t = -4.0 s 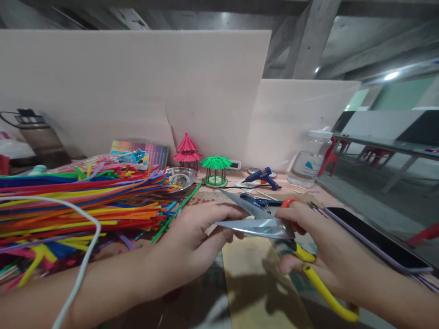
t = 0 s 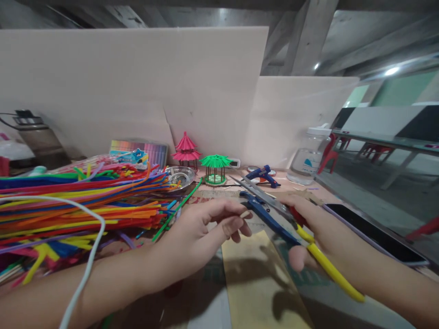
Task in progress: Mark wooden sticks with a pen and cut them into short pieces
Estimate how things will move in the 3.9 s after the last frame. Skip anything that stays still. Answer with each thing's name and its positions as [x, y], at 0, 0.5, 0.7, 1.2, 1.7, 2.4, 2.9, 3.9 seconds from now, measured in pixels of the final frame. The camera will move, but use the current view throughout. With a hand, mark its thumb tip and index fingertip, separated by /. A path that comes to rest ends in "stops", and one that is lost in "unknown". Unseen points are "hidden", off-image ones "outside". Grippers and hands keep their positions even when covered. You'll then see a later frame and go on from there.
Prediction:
scissors with yellow and orange handles: [294, 222] [284, 225] [285, 228] [286, 235] [278, 226] [268, 226] [270, 221] [269, 225]
left hand: [244, 219]/[251, 224] [237, 218]/[245, 232] [228, 221]/[241, 232] [232, 226]/[248, 234] [236, 225]/[241, 238] [225, 222]/[233, 223] [231, 217]/[234, 228] [223, 225]/[234, 228]
right hand: [274, 252]/[269, 210] [276, 250]/[267, 213] [275, 259]/[266, 216] [274, 261]/[277, 233] [266, 248]/[266, 216] [258, 241]/[259, 215] [260, 236]/[262, 214] [258, 243]/[261, 218]

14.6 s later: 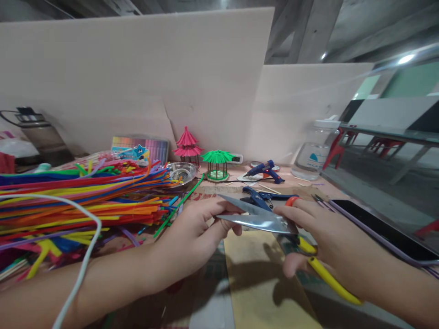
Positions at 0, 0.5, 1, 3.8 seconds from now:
left hand: [232, 217]/[244, 229] [240, 215]/[243, 230] [242, 213]/[246, 213] [234, 219]/[242, 231]

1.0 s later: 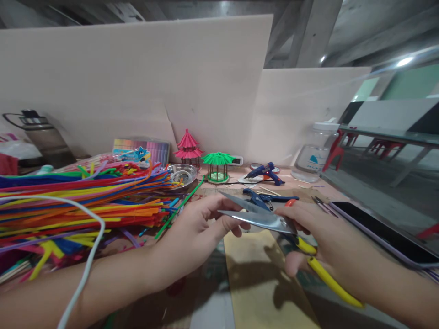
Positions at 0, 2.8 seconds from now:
left hand: [243, 215]/[246, 215] [234, 221]/[242, 233]

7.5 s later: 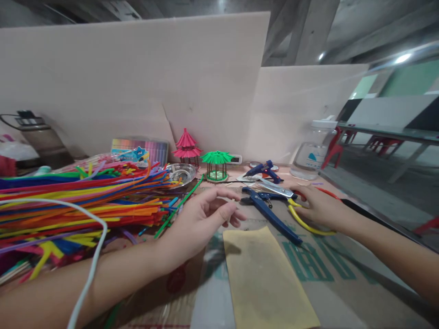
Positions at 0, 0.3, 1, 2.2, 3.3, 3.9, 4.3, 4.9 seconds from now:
left hand: [239, 205]/[239, 203] [244, 211]/[239, 218] [249, 248]/[245, 245] [248, 280]/[237, 264] [248, 278]/[237, 260] [248, 279]/[237, 258] [246, 233]/[239, 232] [247, 238]/[247, 233]
right hand: [293, 204]/[287, 191] [293, 194]/[290, 182] [256, 203]/[254, 215] [239, 230]/[244, 241] [254, 229]/[258, 239] [254, 230]/[259, 241] [248, 225]/[244, 215] [241, 238]/[240, 242]

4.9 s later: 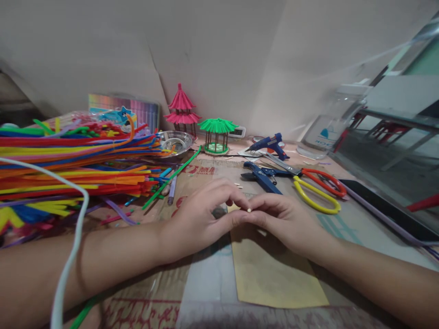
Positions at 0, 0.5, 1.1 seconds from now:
short wooden stick: [249, 210] [249, 200] [257, 217]
left hand: [249, 215]/[248, 210] [243, 201]/[237, 206] [256, 230]/[256, 229]
right hand: [241, 215]/[239, 219] [252, 200]/[250, 195] [256, 195]/[253, 207]

